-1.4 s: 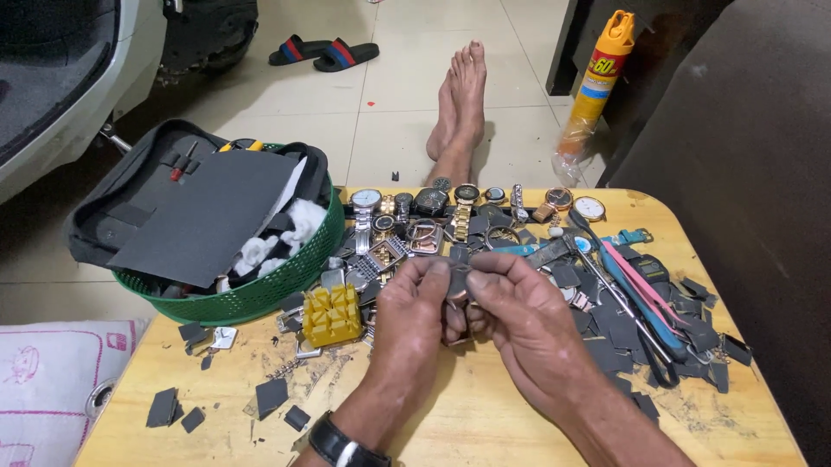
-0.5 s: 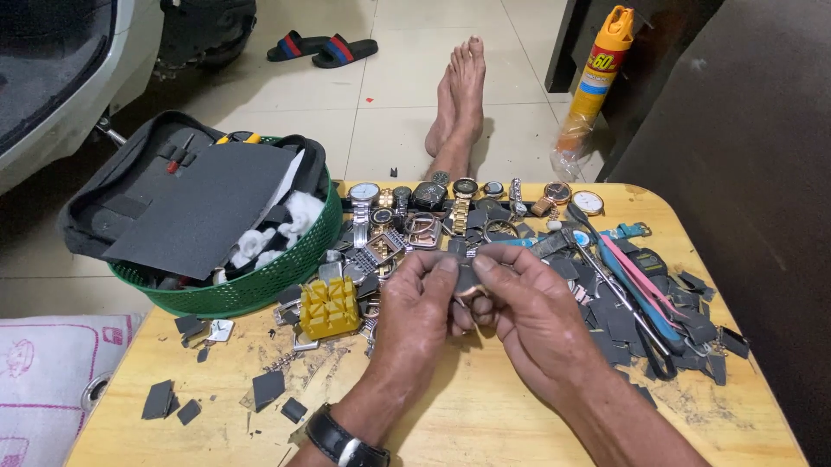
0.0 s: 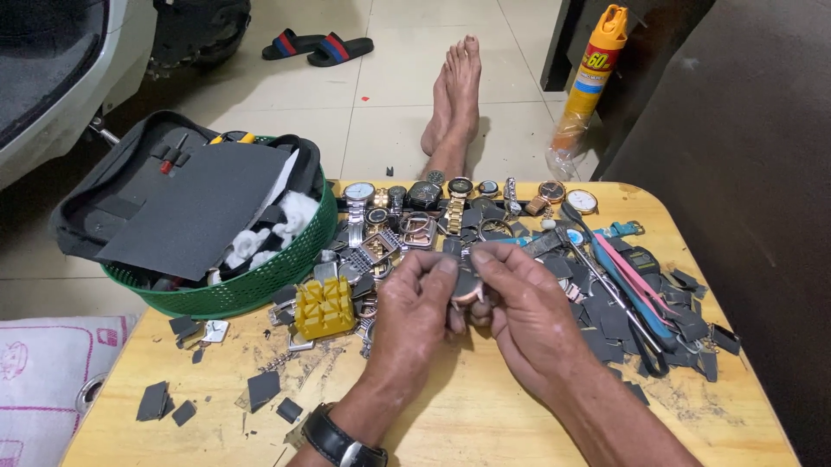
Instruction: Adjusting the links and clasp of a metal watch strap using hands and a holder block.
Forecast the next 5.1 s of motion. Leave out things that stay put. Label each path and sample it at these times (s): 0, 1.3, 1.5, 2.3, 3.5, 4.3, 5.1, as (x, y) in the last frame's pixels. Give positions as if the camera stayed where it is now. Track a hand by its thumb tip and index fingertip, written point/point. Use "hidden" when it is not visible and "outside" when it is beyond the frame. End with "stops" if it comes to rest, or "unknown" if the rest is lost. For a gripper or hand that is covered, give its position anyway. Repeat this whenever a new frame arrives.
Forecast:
left hand: (451, 269)/(459, 265) (452, 273)/(456, 258) (447, 271)/(451, 254) (443, 271)/(448, 256) (440, 275)/(446, 260) (446, 276)/(456, 277) (429, 269)/(436, 257)
right hand: (482, 262)/(469, 251) (477, 262)/(465, 255) (482, 267)/(466, 254) (475, 279)/(470, 249) (472, 285)/(462, 258) (470, 287)/(459, 259) (468, 271)/(466, 254)

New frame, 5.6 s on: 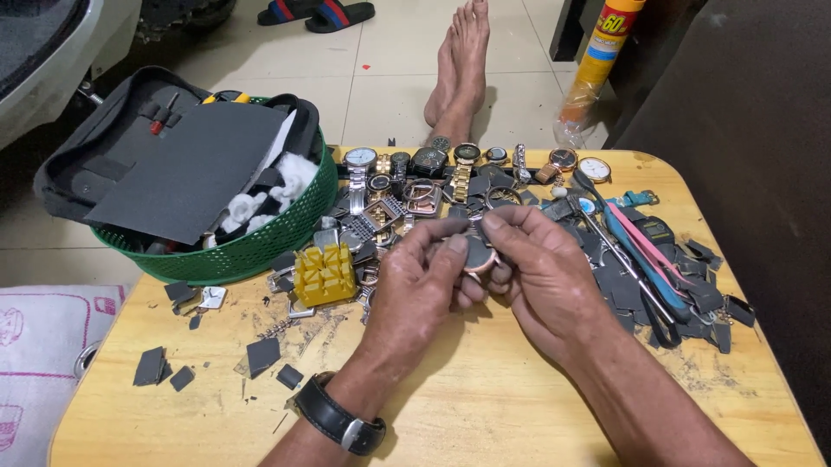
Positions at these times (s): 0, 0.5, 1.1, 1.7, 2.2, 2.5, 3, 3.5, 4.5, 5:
left hand: (456, 242)/(463, 226) (466, 243)/(469, 230) (473, 259)/(481, 243) (475, 258)/(484, 245) (463, 252)/(470, 240) (459, 250)/(466, 241) (472, 259)/(479, 247) (463, 250)/(472, 243) stops

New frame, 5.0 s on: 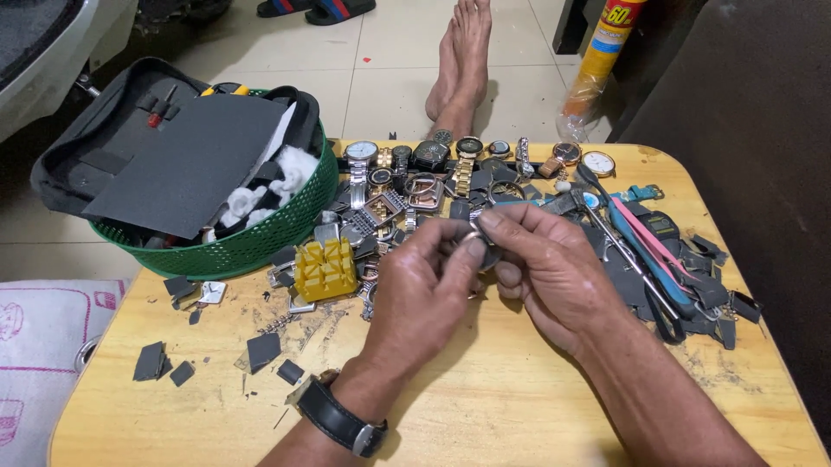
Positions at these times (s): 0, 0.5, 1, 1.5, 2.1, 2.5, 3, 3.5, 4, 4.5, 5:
left hand: (466, 247)/(473, 235) (477, 260)/(478, 246) (478, 259)/(484, 245) (459, 244)/(467, 237) (458, 243)/(464, 237) (458, 240)/(467, 237) (460, 235)/(471, 236) (455, 236)/(465, 235) (470, 245)/(481, 241) (455, 240)/(469, 237) (467, 251)/(477, 238)
right hand: (492, 217)/(490, 220) (484, 219)/(485, 225) (487, 221)/(483, 214) (490, 224)/(493, 217) (501, 222)/(501, 204) (487, 225)/(487, 214) (490, 223)/(493, 222) (491, 218)/(492, 219) (494, 217)/(494, 217) (491, 222)/(492, 222) (490, 219)/(493, 212)

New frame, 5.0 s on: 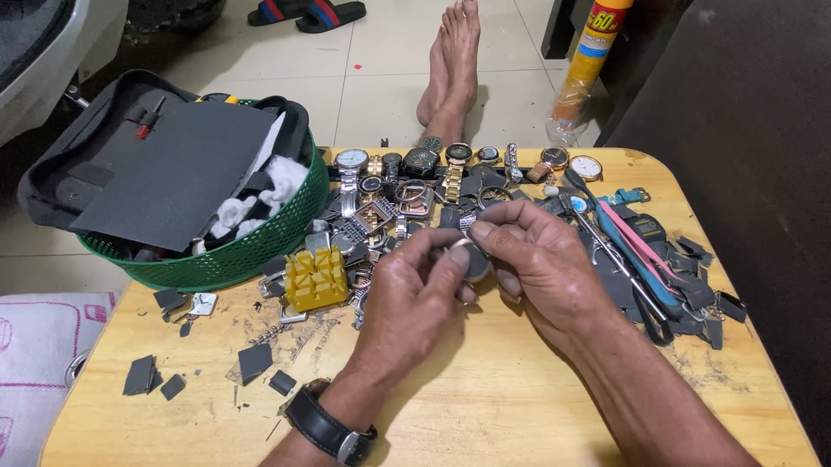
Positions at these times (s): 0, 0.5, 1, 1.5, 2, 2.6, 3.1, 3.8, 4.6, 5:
left hand: (458, 258)/(468, 245) (462, 256)/(475, 244) (453, 248)/(466, 236) (462, 250)/(470, 235) (463, 248)/(468, 234) (481, 257)/(490, 245) (461, 252)/(463, 236) (464, 243)/(463, 229) (471, 243)/(481, 236) (463, 245)/(466, 237)

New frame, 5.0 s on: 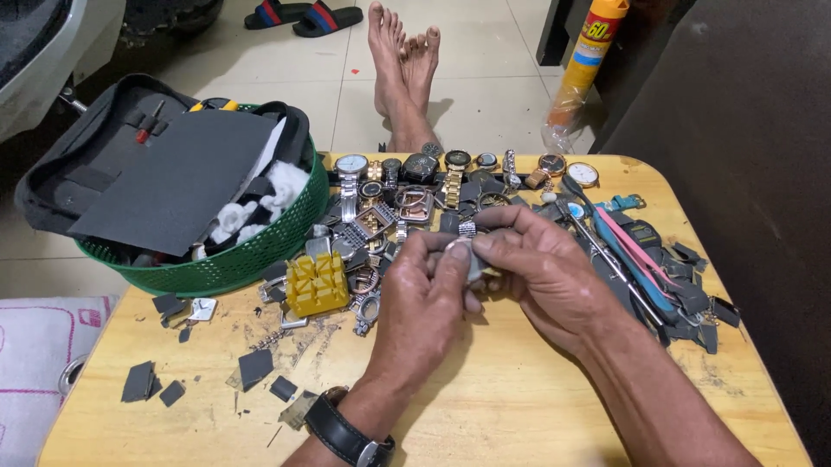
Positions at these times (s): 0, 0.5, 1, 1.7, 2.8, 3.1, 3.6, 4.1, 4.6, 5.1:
left hand: (465, 256)/(468, 247) (466, 255)/(471, 256) (468, 260)/(474, 261) (447, 245)/(464, 252) (435, 233)/(448, 237) (454, 239)/(470, 249) (440, 236)/(462, 248) (443, 236)/(453, 242) (444, 244)/(456, 233) (450, 247)/(455, 237)
right hand: (487, 244)/(476, 217) (482, 240)/(478, 225) (490, 239)/(485, 225) (482, 233)/(477, 220) (491, 229)/(492, 217) (489, 227)/(484, 218) (478, 236)/(470, 219) stops

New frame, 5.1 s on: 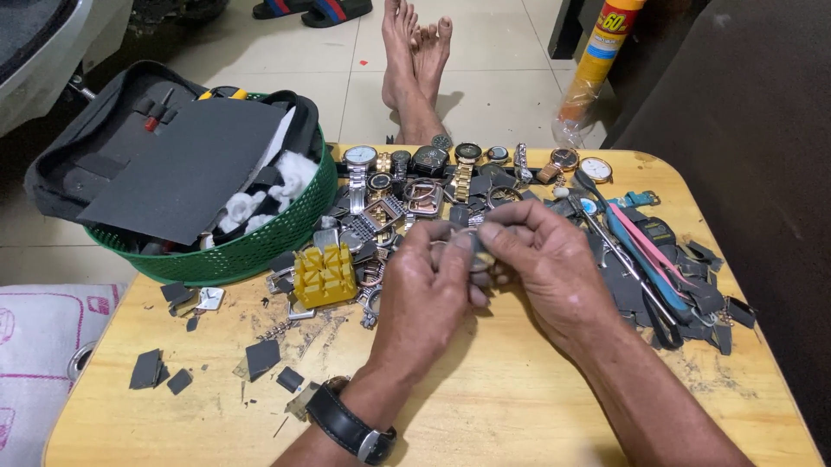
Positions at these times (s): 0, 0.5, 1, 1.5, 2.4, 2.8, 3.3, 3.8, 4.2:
metal-strap wristwatch with rose-gold case: (475, 250) (472, 245) (469, 236) (480, 248) (475, 255) (487, 264) (476, 248) (477, 245) (491, 257)
left hand: (459, 241)/(464, 230) (457, 238)/(459, 225) (451, 230)/(451, 224) (458, 240)/(467, 228) (456, 253)/(465, 224) (464, 258)/(464, 222) (470, 250)/(471, 229) (465, 246)/(468, 239) (481, 259)/(479, 250)
right hand: (488, 229)/(489, 216) (488, 226)/(493, 214) (475, 239)/(490, 218) (495, 221)/(500, 214) (485, 237)/(493, 216) (495, 229)/(494, 216) (492, 231)/(496, 211) (497, 222)/(501, 207) (504, 212)/(508, 210)

